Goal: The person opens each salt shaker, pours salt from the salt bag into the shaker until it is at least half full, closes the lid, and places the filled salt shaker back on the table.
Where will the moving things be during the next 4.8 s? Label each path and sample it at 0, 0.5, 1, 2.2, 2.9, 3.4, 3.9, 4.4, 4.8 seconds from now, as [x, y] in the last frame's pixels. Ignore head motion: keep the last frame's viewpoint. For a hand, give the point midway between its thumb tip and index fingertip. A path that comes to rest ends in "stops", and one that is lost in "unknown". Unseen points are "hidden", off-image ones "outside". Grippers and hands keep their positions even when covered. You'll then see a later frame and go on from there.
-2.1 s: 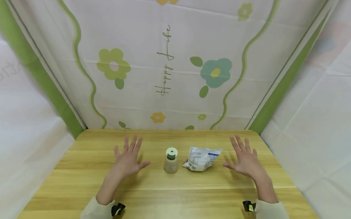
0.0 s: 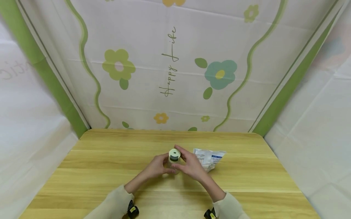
left hand: [177, 165] [175, 168] [173, 171] stops

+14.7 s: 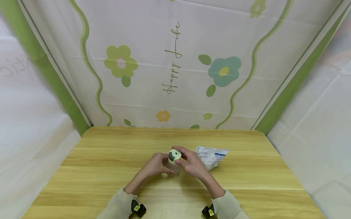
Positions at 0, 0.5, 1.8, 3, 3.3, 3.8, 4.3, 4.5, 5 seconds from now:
cream and gray shaker lid: [175, 155] [176, 154] [190, 164] [200, 182] stops
right hand: [173, 156] [174, 154] [189, 167] [200, 185] [200, 187] [199, 187] [217, 178] [222, 172] [216, 162]

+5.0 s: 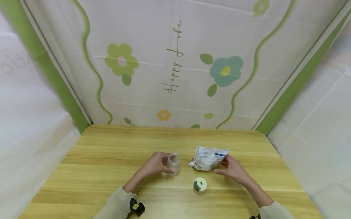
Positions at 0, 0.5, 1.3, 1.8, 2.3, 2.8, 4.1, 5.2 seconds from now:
white salt bag with blue label: [207, 158] [208, 158] [207, 157] [209, 156] [209, 153] [204, 153] [197, 154] [194, 155]
right hand: [216, 163] [209, 163] [205, 163] [208, 161] [209, 158] [206, 158] [200, 158] [198, 157]

